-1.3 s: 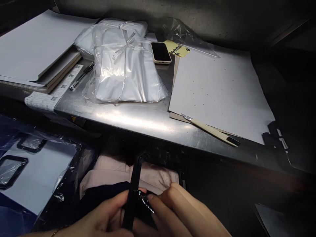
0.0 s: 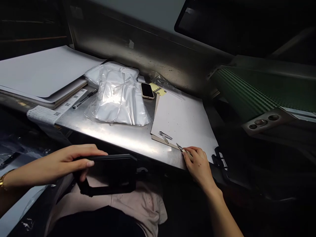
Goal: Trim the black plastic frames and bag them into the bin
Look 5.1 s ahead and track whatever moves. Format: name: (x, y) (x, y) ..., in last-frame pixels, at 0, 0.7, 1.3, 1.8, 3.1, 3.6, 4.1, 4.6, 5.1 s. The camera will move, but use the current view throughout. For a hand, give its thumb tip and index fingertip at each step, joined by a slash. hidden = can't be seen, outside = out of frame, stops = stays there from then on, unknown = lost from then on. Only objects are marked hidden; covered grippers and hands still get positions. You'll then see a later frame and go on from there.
black plastic frame: (106, 174) (116, 201) (122, 206) (120, 213) (120, 213) (118, 214) (116, 217) (116, 214) (113, 211)
cream-handled craft knife: (190, 155) (148, 195) (155, 197) (155, 206) (154, 207) (159, 213) (172, 168) (180, 152) (180, 152)
left hand: (98, 160)/(108, 154) (118, 178)/(118, 181) (122, 190)/(124, 195) (119, 196)/(119, 199) (118, 195)/(120, 197) (116, 197)/(117, 199) (114, 194)/(117, 194) (113, 192)/(118, 193) (116, 191)/(118, 192)
right hand: (184, 152)/(185, 149) (145, 190)/(142, 188) (143, 194)/(141, 188) (142, 197)/(138, 194) (147, 199)/(137, 196) (147, 203)/(136, 200) (162, 162)/(160, 153) (148, 165)/(148, 164) (122, 183)/(120, 185)

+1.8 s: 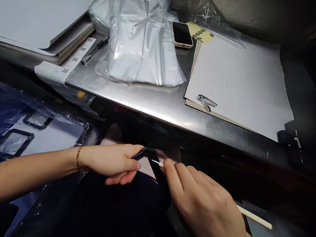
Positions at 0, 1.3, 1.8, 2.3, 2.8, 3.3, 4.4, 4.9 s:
black plastic frame: (146, 181) (145, 180) (143, 181) (140, 183) (140, 180) (137, 178) (128, 178) (104, 145)
cream-handled craft knife: (212, 194) (201, 190) (205, 196) (227, 140) (241, 120) stops
left hand: (143, 164)/(143, 168) (142, 163)/(143, 164) (140, 165)/(141, 166) (136, 161)/(140, 161) (135, 160)/(141, 161) (138, 158)/(141, 159) (129, 153)/(135, 147) (88, 146)/(89, 147)
right hand: (176, 171)/(167, 165) (181, 173)/(165, 167) (180, 177)/(163, 170) (203, 132)/(199, 121) (182, 135)/(181, 134) (146, 152)/(144, 153) (154, 182)/(151, 182) (149, 102)/(142, 102)

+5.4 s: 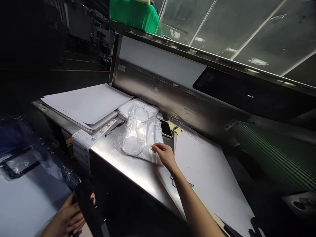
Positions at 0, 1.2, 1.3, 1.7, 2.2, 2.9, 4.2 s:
black plastic frame: (89, 211) (144, 186) (146, 189) (141, 194) outside outside outside
clear plastic bag: (143, 142) (158, 165) (161, 162) (194, 155) (170, 221) outside outside
left hand: (90, 193)/(91, 201) (136, 171)/(135, 174) (136, 169)/(136, 173) (132, 166)/(133, 175) (142, 234)/(136, 230) outside outside
right hand: (152, 145)/(151, 144) (177, 168)/(171, 168) (173, 163)/(168, 162) (206, 149)/(198, 149) (186, 222)/(170, 228) outside outside

